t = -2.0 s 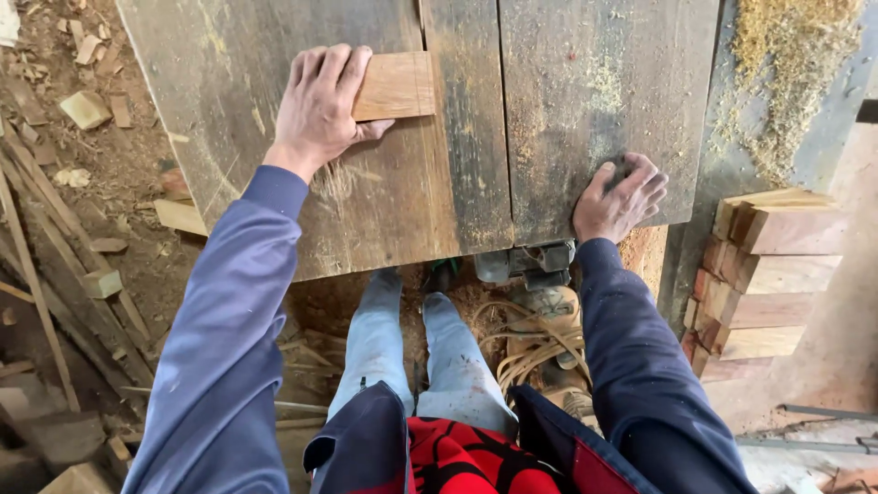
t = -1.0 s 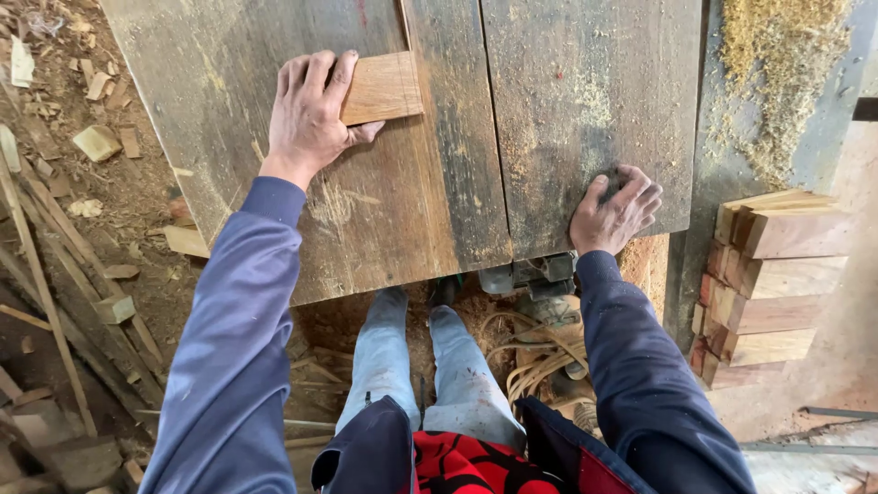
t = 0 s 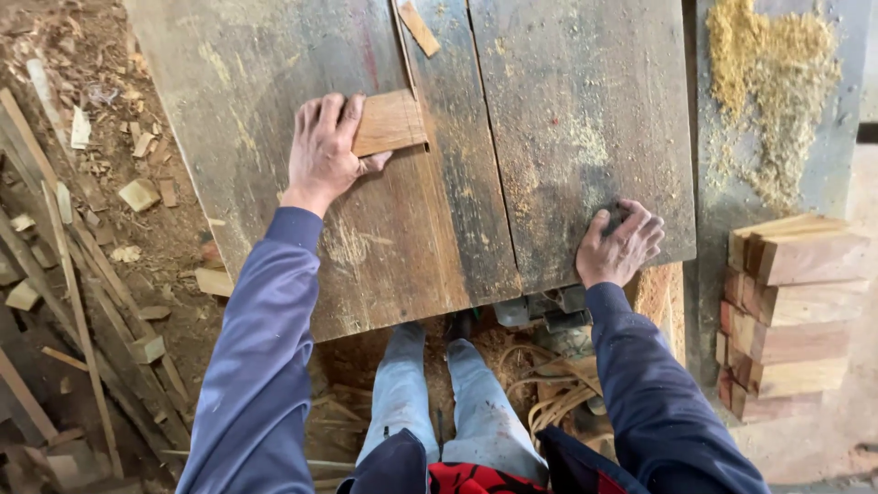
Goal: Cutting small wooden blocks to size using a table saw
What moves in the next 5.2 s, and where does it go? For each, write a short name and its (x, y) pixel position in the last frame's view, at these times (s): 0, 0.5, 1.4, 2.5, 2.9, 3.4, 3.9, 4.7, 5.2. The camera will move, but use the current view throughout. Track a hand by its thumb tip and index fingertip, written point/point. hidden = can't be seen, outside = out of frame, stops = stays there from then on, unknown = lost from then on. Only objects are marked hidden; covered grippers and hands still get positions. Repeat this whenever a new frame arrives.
short reddish-brown wooden block: (373, 125) (371, 116) (367, 99) (363, 82) (321, 142) (344, 235) (382, 278) (596, 382) (729, 439)
left hand: (392, 155)/(355, 98) (387, 151)/(358, 86) (390, 131)/(350, 72) (388, 111)/(350, 56) (341, 170)/(287, 135) (330, 269)/(339, 217) (359, 257)/(404, 272) (606, 421)/(610, 377) (490, 445)/(486, 418)
right hand: (606, 216)/(623, 210) (603, 216)/(626, 211) (604, 215)/(624, 207) (607, 213)/(628, 207) (602, 210)/(626, 205) (606, 210)/(624, 209) (603, 213)/(626, 210) (581, 397)/(585, 363) (751, 457)/(727, 450)

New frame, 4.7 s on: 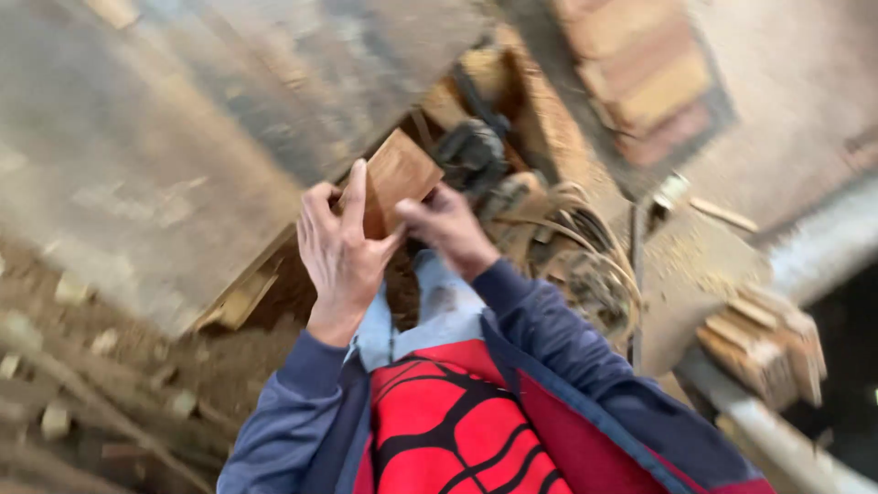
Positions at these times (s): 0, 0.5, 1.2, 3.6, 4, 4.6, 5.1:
short reddish-brown wooden block: (390, 184) (638, 188) hidden hidden hidden hidden hidden
pale cream wooden plank: hidden hidden hidden (73, 363) (29, 376) outside (109, 415)
left hand: (406, 210)/(359, 164) (401, 304)/(393, 287) (315, 338)/(302, 333) (123, 351)/(132, 346) (89, 358)/(86, 351) (48, 386)/(27, 385) (132, 414)/(155, 372)
right hand: (399, 208)/(399, 179) (662, 191)/(644, 199) (576, 144)/(620, 124) (118, 284)/(84, 277) (121, 280)/(91, 273) (94, 297)/(76, 282) (86, 309)/(52, 310)

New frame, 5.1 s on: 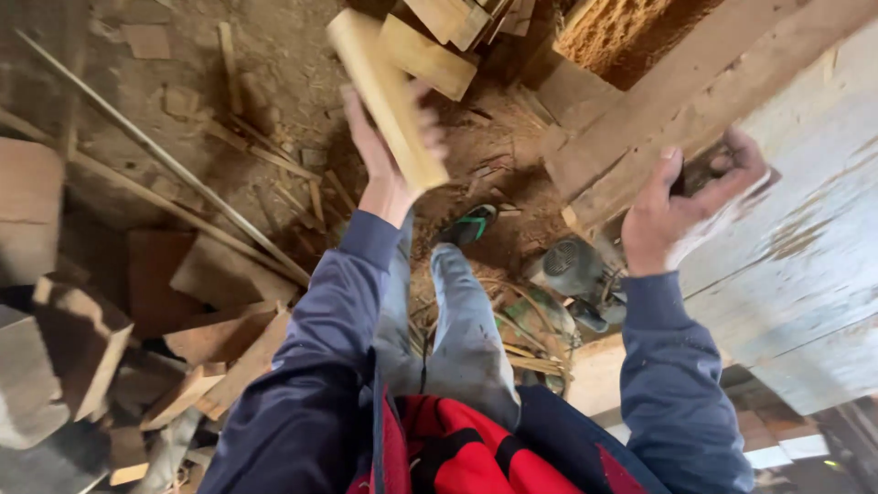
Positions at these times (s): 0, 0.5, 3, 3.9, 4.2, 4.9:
pale cream wooden plank: (388, 103) (409, 85) (316, 29) stops
golden-yellow wooden plank with pencil line: hidden hidden outside outside (359, 8) (524, 57)
left hand: (356, 99)/(418, 99) (423, 60)/(401, 77) (324, 27)/(302, 44) outside (328, 14)/(324, 11) (480, 79)/(463, 44)
right hand: (684, 157)/(727, 137) (700, 259)/(693, 242) unknown

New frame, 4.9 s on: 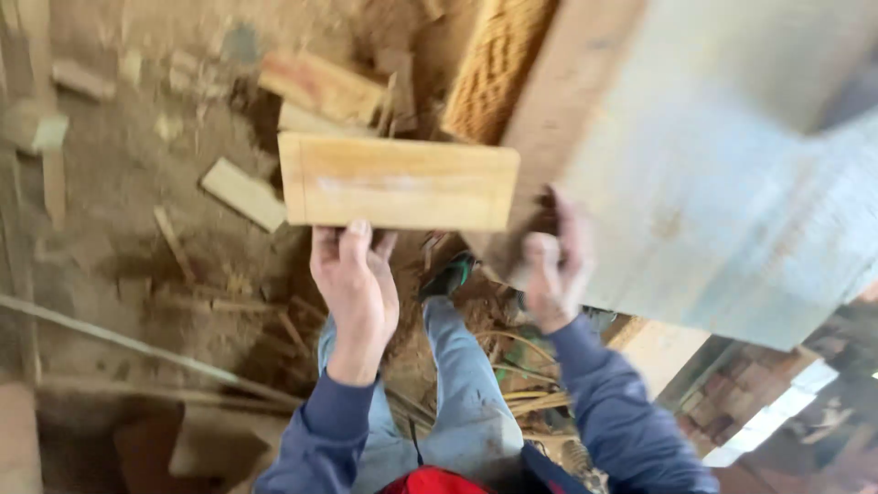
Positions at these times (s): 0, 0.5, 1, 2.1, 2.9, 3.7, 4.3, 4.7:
golden-yellow wooden plank with pencil line: (398, 182) (601, 281) (655, 255) (707, 245) (727, 172) (759, 151) (754, 145) (746, 139)
left hand: (365, 220)/(343, 198) (654, 345)/(706, 291) (681, 301)/(709, 262) (732, 292)/(737, 239) (741, 222)/(789, 160) (777, 209)/(814, 139) (776, 205)/(811, 132) (763, 195)/(811, 126)
right hand: (538, 239)/(552, 187) (683, 313)/(672, 292) (809, 329)/(798, 325) (801, 303)/(833, 305) (809, 307)/(837, 306) (806, 303)/(832, 302) stops

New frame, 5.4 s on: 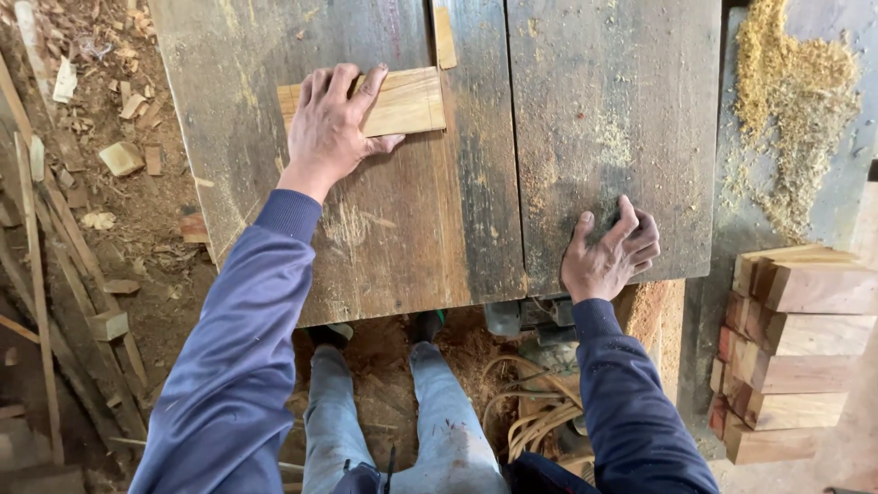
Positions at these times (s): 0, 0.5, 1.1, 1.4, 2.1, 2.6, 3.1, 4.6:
golden-yellow wooden plank with pencil line: (362, 107) (363, 98) (364, 85) (362, 77) (359, 50) (341, 140) (323, 334) (229, 328)
red-streaked wooden plank: (193, 228) (193, 228) (193, 228) (193, 228) (193, 228) (193, 228) (193, 228) (187, 247)
left hand: (403, 142)/(375, 69) (407, 141)/(375, 61) (404, 128)/(374, 47) (402, 119)/(373, 40) (395, 86)/(368, 6) (367, 166)/(314, 112) (313, 379)/(239, 374) (236, 248)/(234, 252)
right hand: (590, 218)/(622, 202) (591, 218)/(625, 201) (591, 219)/(623, 202) (591, 219)/(622, 204) (589, 222)/(622, 206) (593, 230)/(619, 220) (596, 213)/(620, 206) (608, 213)/(607, 210)

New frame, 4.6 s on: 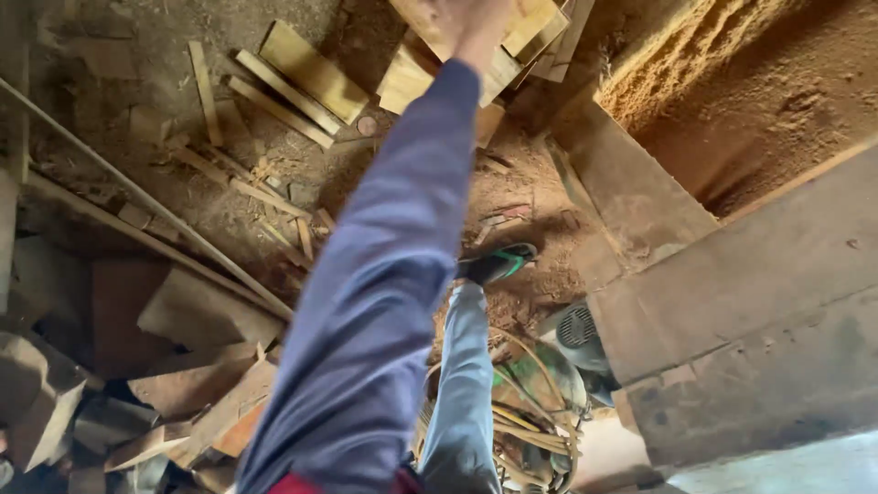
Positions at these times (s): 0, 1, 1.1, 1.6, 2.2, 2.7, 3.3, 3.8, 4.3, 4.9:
red-streaked wooden plank: (480, 16) outside outside outside outside outside outside outside outside outside
left hand: outside/(419, 5) outside (868, 491)/outside outside outside outside outside outside outside outside
right hand: (834, 446)/(835, 441) outside outside outside outside outside outside outside outside outside

